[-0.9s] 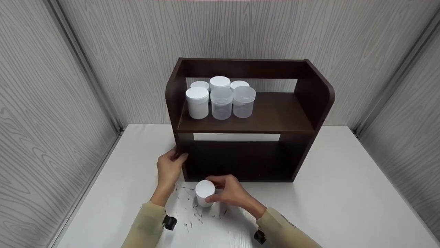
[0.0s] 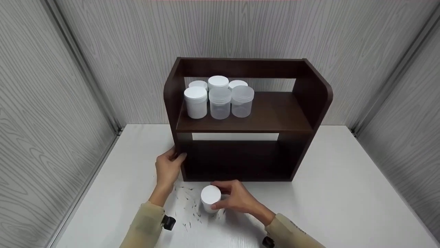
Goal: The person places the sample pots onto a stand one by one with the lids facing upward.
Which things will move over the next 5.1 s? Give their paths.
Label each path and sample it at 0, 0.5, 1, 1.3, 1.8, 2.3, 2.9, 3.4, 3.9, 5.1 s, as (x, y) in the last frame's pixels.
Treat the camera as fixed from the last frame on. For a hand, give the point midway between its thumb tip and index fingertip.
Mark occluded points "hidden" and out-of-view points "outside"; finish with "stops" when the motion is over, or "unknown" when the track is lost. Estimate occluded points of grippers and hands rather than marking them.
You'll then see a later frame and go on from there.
white lidded sample pot: (211, 199) (213, 201) (215, 201) (217, 201) (224, 199) (233, 195) (240, 185) (245, 175) (252, 166) (270, 115)
right hand: (209, 191) (210, 192) (213, 193) (214, 193) (220, 192) (231, 187) (238, 177) (244, 167) (250, 157) (268, 104)

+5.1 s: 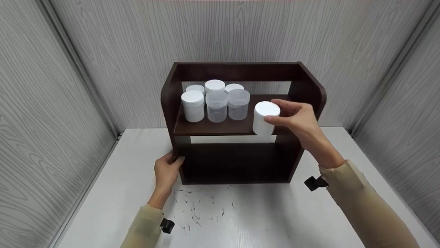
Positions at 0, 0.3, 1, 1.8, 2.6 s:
white lidded sample pot: (265, 118) (265, 111) (261, 103) (257, 99) (257, 98)
right hand: (264, 107) (263, 99) (260, 91) (255, 87) (263, 91)

